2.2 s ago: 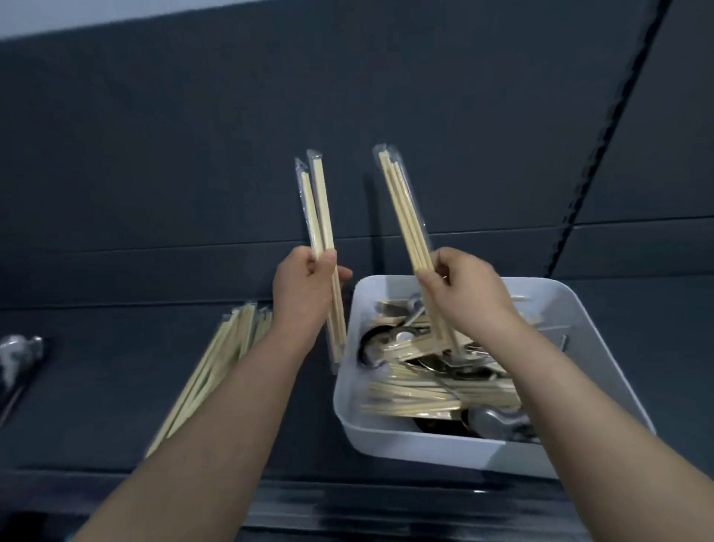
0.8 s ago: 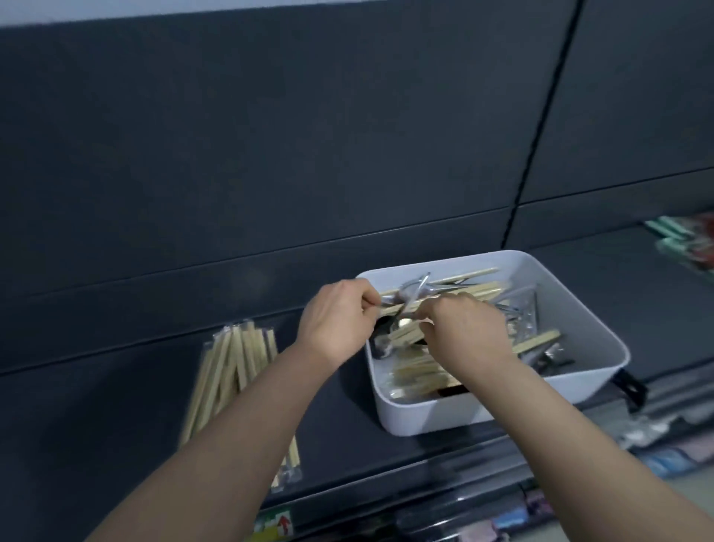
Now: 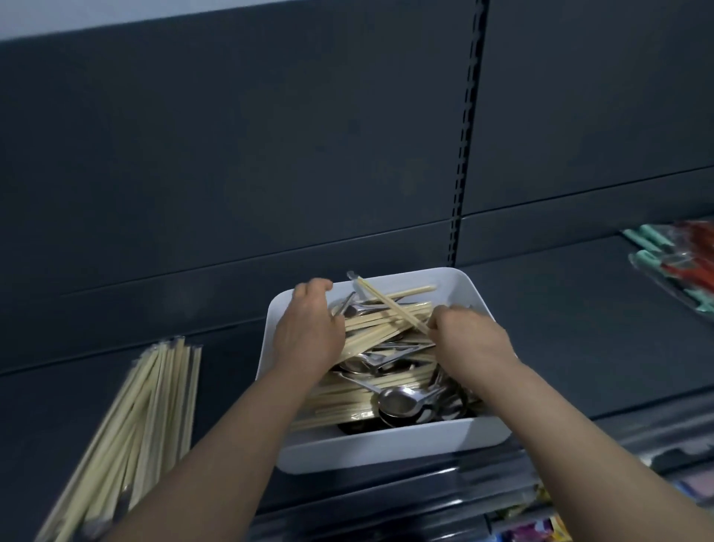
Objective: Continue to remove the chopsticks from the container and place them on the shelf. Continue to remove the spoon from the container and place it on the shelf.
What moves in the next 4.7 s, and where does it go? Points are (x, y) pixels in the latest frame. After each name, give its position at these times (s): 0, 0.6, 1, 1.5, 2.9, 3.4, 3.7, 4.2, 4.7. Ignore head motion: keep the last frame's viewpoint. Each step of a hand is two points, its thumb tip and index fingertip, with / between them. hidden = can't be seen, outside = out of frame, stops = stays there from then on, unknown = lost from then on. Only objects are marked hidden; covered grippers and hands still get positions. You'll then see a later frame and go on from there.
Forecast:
wrapped wooden chopsticks: (411, 318) (430, 305) (360, 281) (192, 402) hidden hidden hidden hidden hidden
wrapped wooden chopsticks bunch: (368, 324) (371, 330) (318, 296) (86, 422) hidden hidden hidden hidden hidden
metal spoon: hidden hidden hidden hidden hidden (454, 312) (444, 315) (486, 303) (358, 284)
metal spoon: hidden hidden hidden hidden hidden (425, 389) (405, 370) (453, 354) (330, 306)
left hand: (335, 311)/(336, 288) (347, 333)/(348, 332) (286, 314)/(286, 334) (78, 439)/(91, 447) (365, 348)/(371, 357) (412, 374)/(397, 373) (409, 366)/(399, 367) (456, 351)/(446, 346) (329, 294)/(331, 306)
right hand: (443, 327)/(436, 320) (447, 317)/(446, 318) (372, 295)/(373, 299) (199, 397)/(197, 381) (447, 387)/(431, 376) (461, 321)/(473, 325) (450, 325)/(458, 324) (480, 311)/(491, 310) (357, 295)/(369, 296)

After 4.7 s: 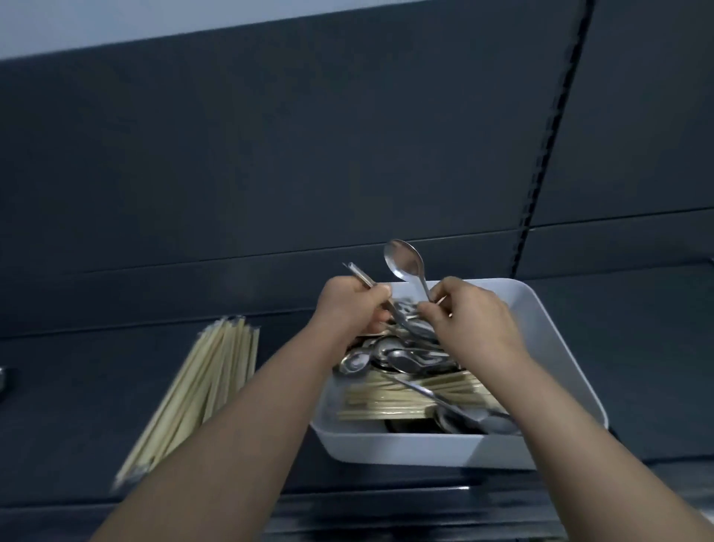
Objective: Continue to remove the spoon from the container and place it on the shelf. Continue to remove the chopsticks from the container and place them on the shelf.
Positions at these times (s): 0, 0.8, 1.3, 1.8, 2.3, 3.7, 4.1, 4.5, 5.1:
metal spoon: (423, 286) (272, 340) outside outside outside hidden hidden hidden hidden
metal spoon: (390, 305) (231, 336) outside outside outside hidden hidden hidden hidden
metal spoon: hidden hidden hidden hidden hidden hidden (393, 361) (394, 304) (333, 294)
metal spoon: hidden hidden hidden hidden hidden (422, 403) (424, 399) (440, 347) (392, 304)
left hand: (389, 292)/(390, 305) (212, 322)/(213, 326) outside outside outside (369, 349)/(384, 347) (376, 350)/(378, 348) (385, 319)/(371, 323) (330, 308)/(328, 316)
right hand: (418, 297)/(429, 299) (276, 337)/(290, 333) outside outside/(26, 388) outside/(11, 403) (477, 393)/(466, 388) (428, 388)/(430, 371) (419, 316)/(432, 316) (433, 301)/(415, 283)

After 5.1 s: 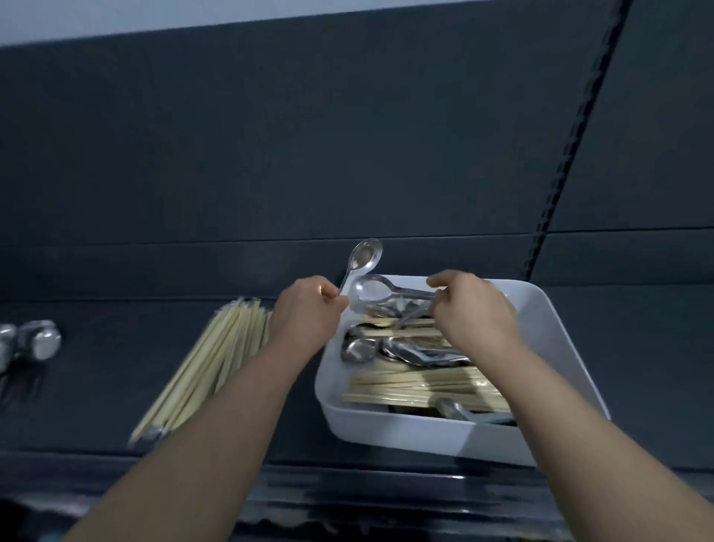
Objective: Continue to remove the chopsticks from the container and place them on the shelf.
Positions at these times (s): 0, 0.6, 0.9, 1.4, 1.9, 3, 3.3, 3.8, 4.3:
metal spoon: (348, 279) (28, 360) outside outside hidden hidden hidden hidden hidden
metal spoon: (404, 293) (113, 338) (43, 347) (13, 371) hidden hidden hidden hidden hidden
wrapped wooden chopsticks bunch: hidden hidden hidden hidden hidden (426, 379) (422, 307) (426, 333) (400, 296)
wrapped wooden chopsticks: hidden hidden hidden hidden hidden hidden (432, 378) (509, 327) (483, 326)
left hand: (343, 293)/(341, 300) (35, 371)/(29, 389) outside outside (97, 348)/(115, 342) (426, 372)/(416, 370) (413, 310)/(410, 316) (426, 346)/(420, 345) (405, 298)/(407, 310)
right hand: (444, 293)/(428, 276) (128, 348)/(126, 340) (62, 361)/(56, 364) (42, 362)/(40, 369) (142, 360)/(146, 354) (516, 375)/(500, 365) (484, 367)/(464, 351) (528, 342)/(524, 345) (503, 347)/(499, 344)

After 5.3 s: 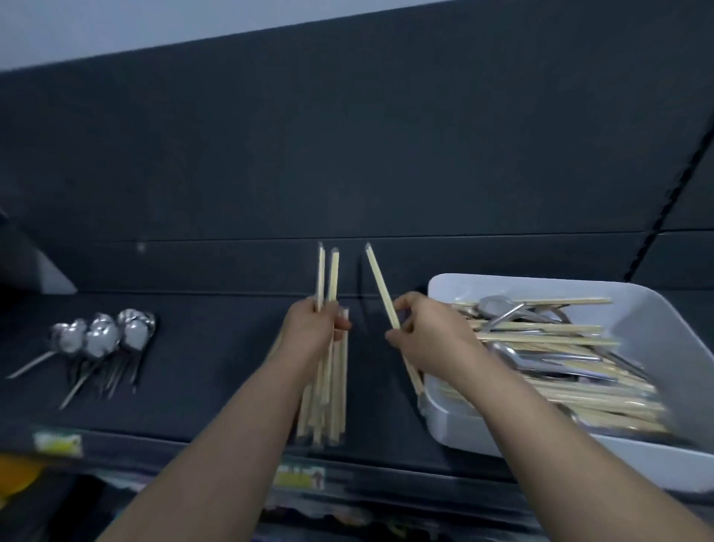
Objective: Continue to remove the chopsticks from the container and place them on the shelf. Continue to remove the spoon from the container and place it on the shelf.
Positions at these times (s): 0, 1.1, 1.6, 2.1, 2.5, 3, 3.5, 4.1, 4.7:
wrapped wooden chopsticks: hidden hidden (542, 392) (516, 319) (517, 307) (477, 284) (296, 353) hidden hidden
wrapped wooden chopsticks: hidden hidden hidden hidden (534, 381) (557, 317) (358, 326) hidden hidden
left hand: (333, 301)/(339, 308) (517, 363)/(522, 366) (525, 390)/(533, 381) (504, 324)/(507, 325) (508, 311)/(508, 312) (481, 265)/(474, 269) (309, 320)/(304, 319) (389, 303)/(401, 302) (520, 371)/(515, 370)
right hand: (387, 326)/(390, 311) (604, 362)/(580, 354) (627, 351)/(602, 342) (608, 327)/(619, 316) (593, 381)/(568, 370) (576, 330)/(566, 330) (373, 339)/(357, 319) (428, 326)/(422, 322) (584, 431)/(577, 404)

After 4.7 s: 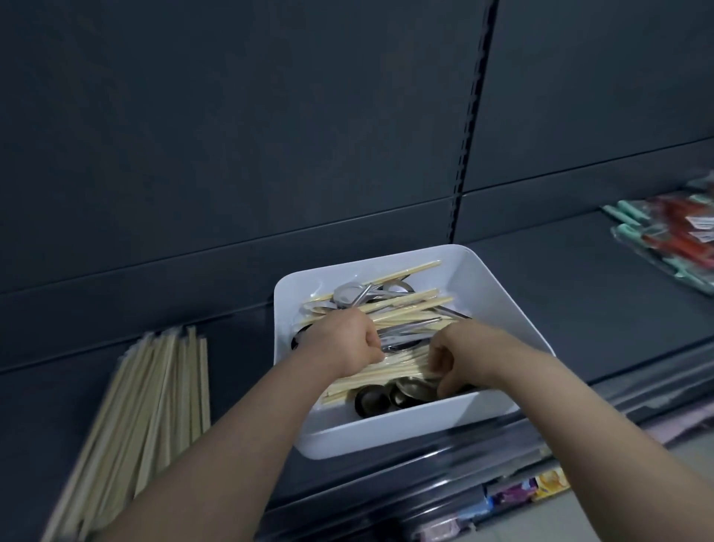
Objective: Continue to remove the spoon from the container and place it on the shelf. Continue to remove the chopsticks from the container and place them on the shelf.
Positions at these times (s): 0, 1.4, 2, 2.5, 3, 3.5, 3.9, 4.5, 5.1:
metal spoon: (385, 342) (386, 345) (256, 323) outside outside outside hidden hidden hidden
metal spoons bunch: (437, 390) (438, 374) (308, 303) outside outside outside hidden hidden hidden
left hand: (381, 354)/(377, 354) (360, 332)/(366, 320) (224, 311)/(222, 312) outside outside outside outside (151, 438)/(168, 431) (318, 328)/(335, 328)
right hand: (439, 392)/(431, 369) (435, 364)/(432, 355) (303, 304)/(314, 308) outside outside outside outside (232, 445)/(235, 422) (427, 358)/(414, 358)

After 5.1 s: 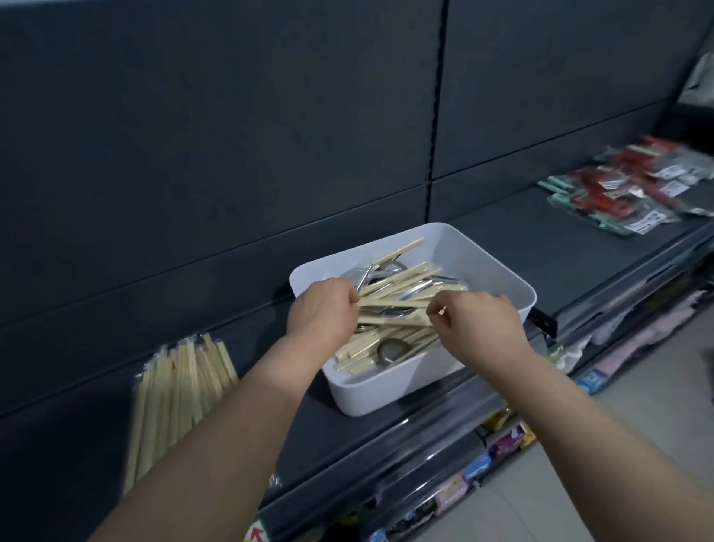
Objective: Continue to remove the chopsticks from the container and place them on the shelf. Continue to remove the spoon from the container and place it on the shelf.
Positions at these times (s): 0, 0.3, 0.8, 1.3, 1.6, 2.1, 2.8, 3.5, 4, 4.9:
wrapped wooden chopsticks: (390, 321) (394, 314) (397, 314) (279, 295) (159, 429) hidden hidden hidden hidden hidden
wrapped wooden chopsticks: (402, 303) (409, 301) (434, 259) (340, 259) (251, 366) hidden hidden hidden hidden hidden
wrapped wooden chopsticks: hidden hidden hidden hidden hidden hidden (383, 285) (354, 265) (238, 354) hidden
wrapped wooden chopsticks: hidden hidden hidden hidden hidden hidden hidden (407, 266) (309, 312) hidden
left hand: (344, 300)/(357, 298) (372, 313)/(381, 310) (373, 312)/(383, 316) (279, 299)/(263, 282) (184, 402)/(171, 382) (234, 342)/(242, 335) (367, 297)/(374, 295) (357, 276)/(352, 277) (241, 332)/(219, 319) (332, 303)/(343, 301)
right hand: (441, 305)/(429, 309) (431, 295)/(418, 292) (445, 262)/(443, 270) (338, 251)/(328, 225) (248, 355)/(228, 332) (291, 319)/(279, 322) (452, 277)/(437, 281) (431, 256)/(420, 257) (323, 314)/(302, 292) (413, 297)/(396, 296)

